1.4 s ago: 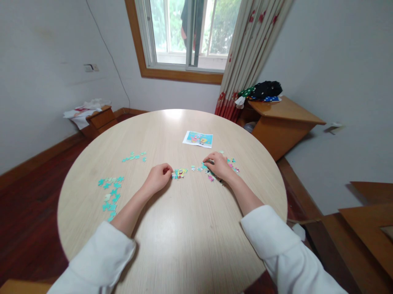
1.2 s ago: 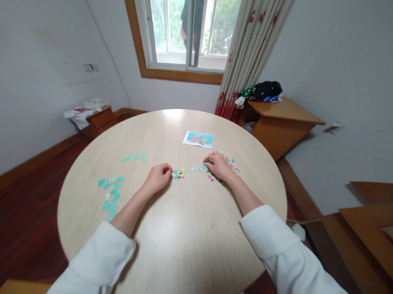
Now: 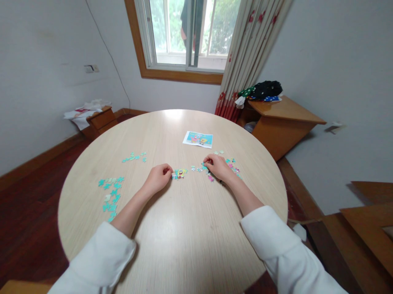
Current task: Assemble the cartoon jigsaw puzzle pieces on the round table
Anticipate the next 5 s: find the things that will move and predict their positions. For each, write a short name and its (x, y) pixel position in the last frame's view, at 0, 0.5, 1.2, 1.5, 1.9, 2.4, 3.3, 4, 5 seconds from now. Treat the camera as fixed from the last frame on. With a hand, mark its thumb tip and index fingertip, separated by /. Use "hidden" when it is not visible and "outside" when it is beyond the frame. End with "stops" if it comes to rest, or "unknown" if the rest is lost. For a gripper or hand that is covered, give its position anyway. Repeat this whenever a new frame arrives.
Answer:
teal jigsaw piece: (203, 165) (203, 165) (195, 165) (184, 168) (184, 167) (183, 168) (172, 162) (172, 163) (172, 171)
left hand: (169, 172)/(173, 175) (169, 173)/(173, 175) (169, 172)/(173, 174) (176, 169)/(177, 167) (182, 173)/(183, 168) (183, 174)/(183, 169) (171, 165)/(171, 163) (170, 167)/(170, 165) (172, 173)/(171, 173)
right hand: (205, 164)/(203, 164) (206, 164)/(202, 165) (196, 165)/(194, 166) (185, 170)/(186, 169) (184, 170)/(186, 169) (185, 171)/(186, 170) (186, 168)/(187, 166) (187, 167)/(187, 166) (185, 172)/(183, 173)

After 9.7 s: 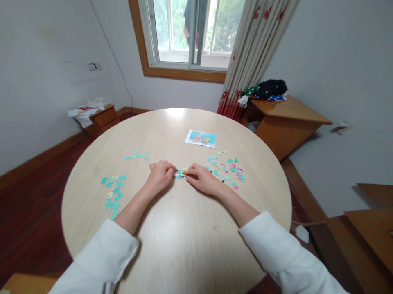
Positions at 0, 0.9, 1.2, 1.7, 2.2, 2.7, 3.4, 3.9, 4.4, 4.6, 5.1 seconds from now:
right hand: (187, 178)/(182, 177) (188, 175)/(182, 173) (203, 163)/(198, 162) (213, 159)/(208, 159) (213, 161)/(207, 158) (195, 169)/(194, 166) (196, 169)/(195, 168) (198, 164)/(194, 163) (197, 168)/(194, 168) (197, 170)/(194, 171) (198, 171)/(195, 172)

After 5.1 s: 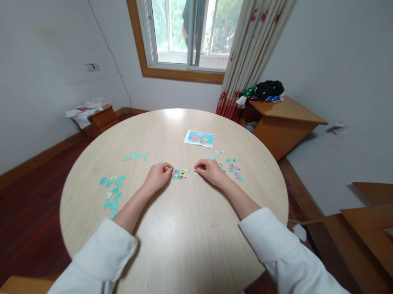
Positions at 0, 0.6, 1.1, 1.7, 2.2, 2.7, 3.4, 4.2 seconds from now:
pale turquoise jigsaw piece: (217, 152) (217, 152) (217, 152) (217, 152) (216, 154) (216, 156) (209, 155) (208, 155)
right hand: (196, 170)/(194, 171) (227, 157)/(223, 157) (215, 160)/(213, 159) (215, 160)/(213, 157) (215, 160)/(215, 159) (215, 159)/(214, 157) (211, 156)/(208, 156) (211, 158)/(206, 156)

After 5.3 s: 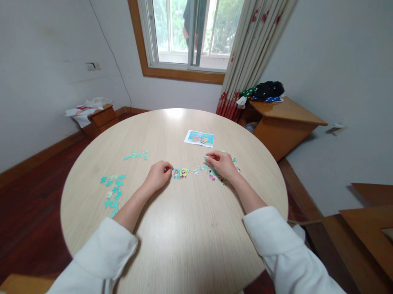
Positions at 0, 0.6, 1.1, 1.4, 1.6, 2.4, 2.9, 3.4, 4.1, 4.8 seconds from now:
pale turquoise jigsaw piece: (206, 157) (212, 155) (213, 156) (200, 160) (188, 168) (184, 168) (175, 163) (176, 164) (180, 166) (184, 167)
left hand: (169, 171)/(173, 171) (169, 170)/(173, 171) (171, 169)/(173, 172) (175, 164)/(174, 170) (183, 169)/(182, 167) (182, 169)/(183, 167) (172, 163)/(173, 161) (173, 163)/(175, 162) (179, 165)/(176, 164) (185, 167)/(180, 167)
right hand: (207, 159)/(204, 157) (214, 155)/(209, 154) (216, 156)/(210, 154) (201, 160)/(198, 158) (190, 167)/(187, 166) (189, 168)/(187, 167) (193, 165)/(191, 165) (194, 167)/(190, 167) (192, 166)/(187, 163) (186, 169)/(185, 168)

